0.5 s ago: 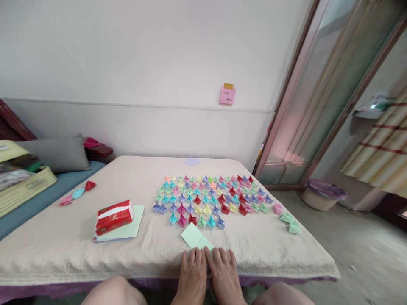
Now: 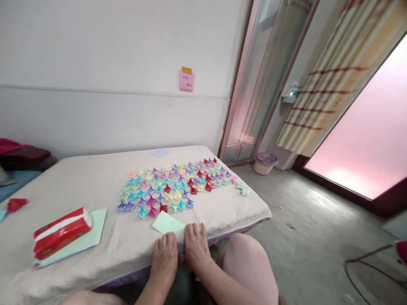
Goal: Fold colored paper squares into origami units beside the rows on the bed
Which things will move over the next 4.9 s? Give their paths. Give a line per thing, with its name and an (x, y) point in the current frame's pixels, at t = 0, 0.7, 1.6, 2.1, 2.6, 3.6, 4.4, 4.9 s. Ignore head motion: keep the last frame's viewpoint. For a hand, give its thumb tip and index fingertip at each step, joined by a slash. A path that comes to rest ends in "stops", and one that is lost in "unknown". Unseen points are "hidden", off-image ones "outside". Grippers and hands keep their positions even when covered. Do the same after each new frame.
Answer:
left hand: (171, 246)/(175, 233) (162, 227)/(163, 226) (160, 239)/(169, 229) (163, 237)/(170, 236) (164, 236)/(169, 236) (163, 236)/(169, 235) (166, 233)/(168, 235) (166, 233)/(168, 235)
right hand: (188, 237)/(184, 227) (181, 240)/(174, 230) (183, 238)/(171, 233) (176, 242)/(171, 245) (179, 229)/(180, 236) (181, 228)/(182, 232) stops

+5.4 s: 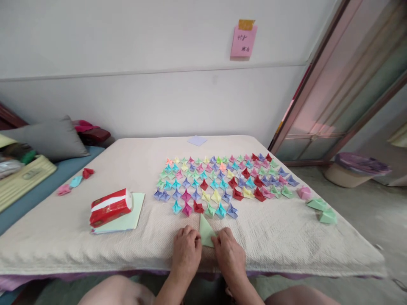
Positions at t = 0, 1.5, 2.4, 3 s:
light green origami paper: (206, 232) (208, 234) (209, 239) (211, 201)
left hand: (196, 238)/(201, 241) (195, 240)/(201, 236) (202, 249)/(209, 243) (209, 198)/(214, 202)
right hand: (217, 235)/(218, 240) (220, 254)/(218, 243) (221, 234)/(222, 239) (215, 202)/(216, 206)

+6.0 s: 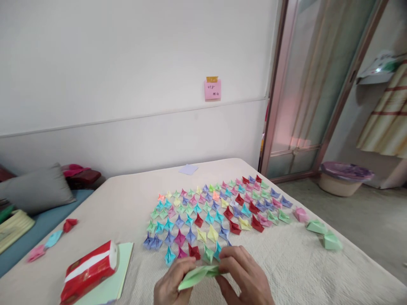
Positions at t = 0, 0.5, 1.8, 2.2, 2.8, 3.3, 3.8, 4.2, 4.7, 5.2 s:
light green origami paper: (202, 274) (202, 270) (211, 281) (209, 291) (209, 281) (208, 273) (207, 269) (207, 273) (209, 269) (205, 266)
left hand: (197, 271)/(198, 270) (198, 271)/(200, 268) (205, 275)/(211, 290) (208, 294)/(203, 285) (201, 275)/(199, 273) (198, 267)/(196, 251) (197, 266)/(195, 247) (196, 268)/(192, 244) (197, 268)/(192, 246) (189, 265)/(189, 252)
right hand: (224, 266)/(220, 274) (224, 268)/(216, 274) (212, 281)/(214, 289) (211, 296)/(213, 296) (214, 269)/(210, 263) (212, 279)/(207, 253) (214, 279)/(209, 255) (217, 295)/(214, 287) (216, 279)/(226, 287) (227, 280)/(213, 246)

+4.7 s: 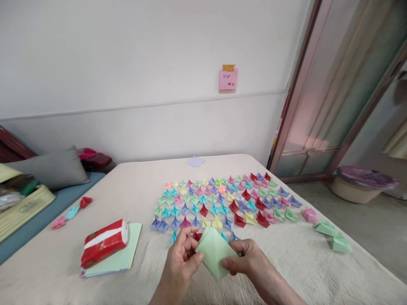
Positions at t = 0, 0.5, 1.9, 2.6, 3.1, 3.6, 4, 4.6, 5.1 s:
light green origami paper: (216, 252) (213, 249) (209, 241) (210, 243) (206, 240) (211, 241) (212, 245) stops
left hand: (205, 250)/(199, 230) (197, 247)/(197, 235) (203, 243)/(200, 236) (217, 271)/(218, 262) (211, 256)/(216, 256) (215, 263)/(218, 264) (217, 265)/(219, 268) (210, 260)/(210, 254) (217, 273)/(206, 273)
right hand: (222, 262)/(231, 270) (233, 264)/(221, 232) (220, 261)/(214, 264) (218, 254)/(209, 244) (214, 258)/(202, 244) (215, 250)/(212, 250) (218, 251)/(215, 250) (215, 250)/(213, 250) (213, 257)/(214, 252)

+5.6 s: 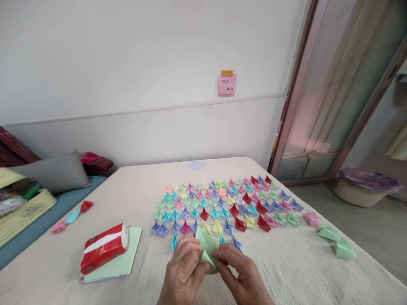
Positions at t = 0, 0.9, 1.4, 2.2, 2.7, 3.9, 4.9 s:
light green origami paper: (208, 248) (209, 252) (217, 268) (214, 253) (216, 256) (211, 250) (206, 255)
left hand: (208, 262)/(207, 261) (213, 270)/(217, 273) (220, 284)/(223, 297) (215, 273)/(221, 272) (209, 268)/(214, 261) (206, 262)/(202, 247) (202, 247)/(206, 239)
right hand: (216, 260)/(210, 264) (222, 260)/(215, 255) (226, 258)/(225, 261) (226, 262)/(221, 274) (218, 272)/(215, 274) (218, 260)/(220, 264) (226, 255)/(218, 254)

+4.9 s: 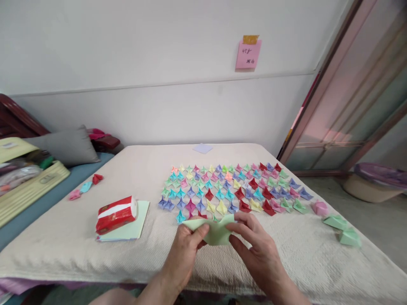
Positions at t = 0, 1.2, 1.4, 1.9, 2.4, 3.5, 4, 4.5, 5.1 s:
light green origami paper: (214, 230) (216, 232) (216, 232) (214, 239) (220, 235) (220, 239) (221, 235) (223, 232) (222, 228)
left hand: (210, 222)/(214, 216) (222, 235)/(225, 240) (219, 233)/(224, 231) (221, 237)/(227, 234) (229, 244)/(237, 246) (213, 232)/(216, 229) (211, 229)/(209, 221) (211, 233)/(213, 227) (218, 237)/(218, 224)
right hand: (234, 231)/(226, 229) (236, 233)/(232, 234) (239, 237)/(231, 235) (233, 237)/(226, 238) (227, 243)/(230, 251) (230, 237)/(228, 240) (233, 223)/(227, 225) (235, 221)/(232, 225) (233, 222)/(229, 222)

